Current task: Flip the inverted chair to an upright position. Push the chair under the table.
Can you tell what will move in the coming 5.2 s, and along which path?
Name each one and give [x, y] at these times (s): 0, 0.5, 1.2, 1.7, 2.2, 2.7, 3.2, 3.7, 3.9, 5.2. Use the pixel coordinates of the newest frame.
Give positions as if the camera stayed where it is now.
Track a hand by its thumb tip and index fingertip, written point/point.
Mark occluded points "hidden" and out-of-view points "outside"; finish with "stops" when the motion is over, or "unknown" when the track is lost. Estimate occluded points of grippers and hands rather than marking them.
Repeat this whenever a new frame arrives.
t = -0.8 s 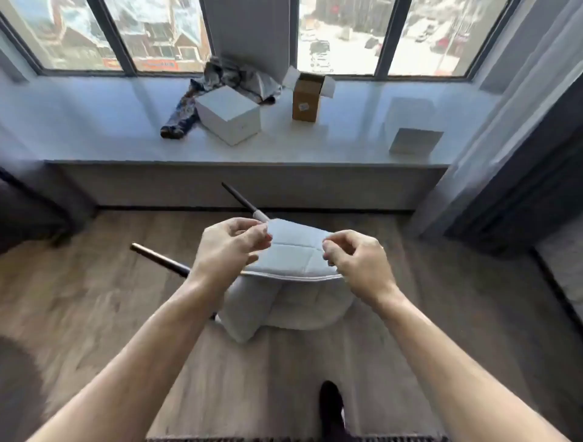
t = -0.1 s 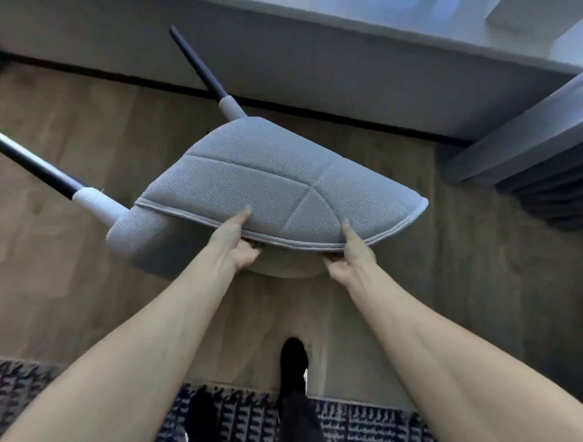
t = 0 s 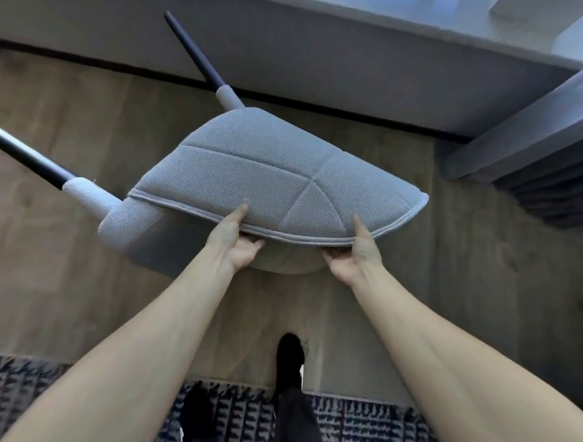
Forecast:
light gray upholstered chair: [267, 200] [262, 211] [218, 289] [43, 198] outside outside [118, 160] [133, 148] [107, 129] outside
left hand: [255, 200]/[256, 203] [254, 211]/[251, 211] [159, 216]/[163, 212] [7, 123]/[6, 123] outside outside outside outside [59, 239]/[75, 228] outside
right hand: [344, 209]/[337, 218] [329, 222]/[329, 223] [311, 203]/[303, 206] [84, 63]/[118, 77] outside outside [184, 307]/[201, 312] [73, 369]/[125, 303] [54, 345]/[113, 298] outside

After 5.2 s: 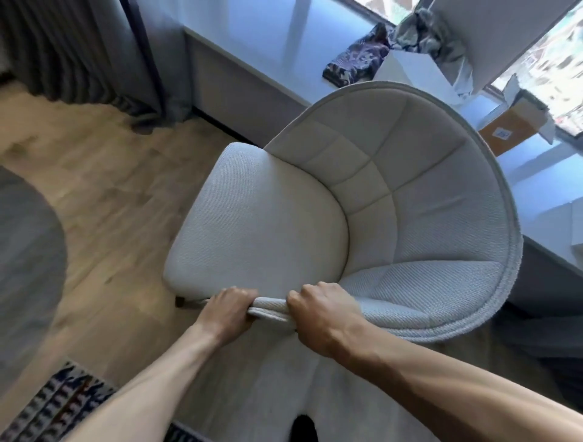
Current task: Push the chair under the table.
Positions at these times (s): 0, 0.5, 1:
light gray upholstered chair: [344, 223] [199, 170] [23, 84]
left hand: [256, 311]/[255, 306] [115, 259]/[116, 255] outside
right hand: [302, 308]/[296, 304] [124, 241]/[127, 237] outside

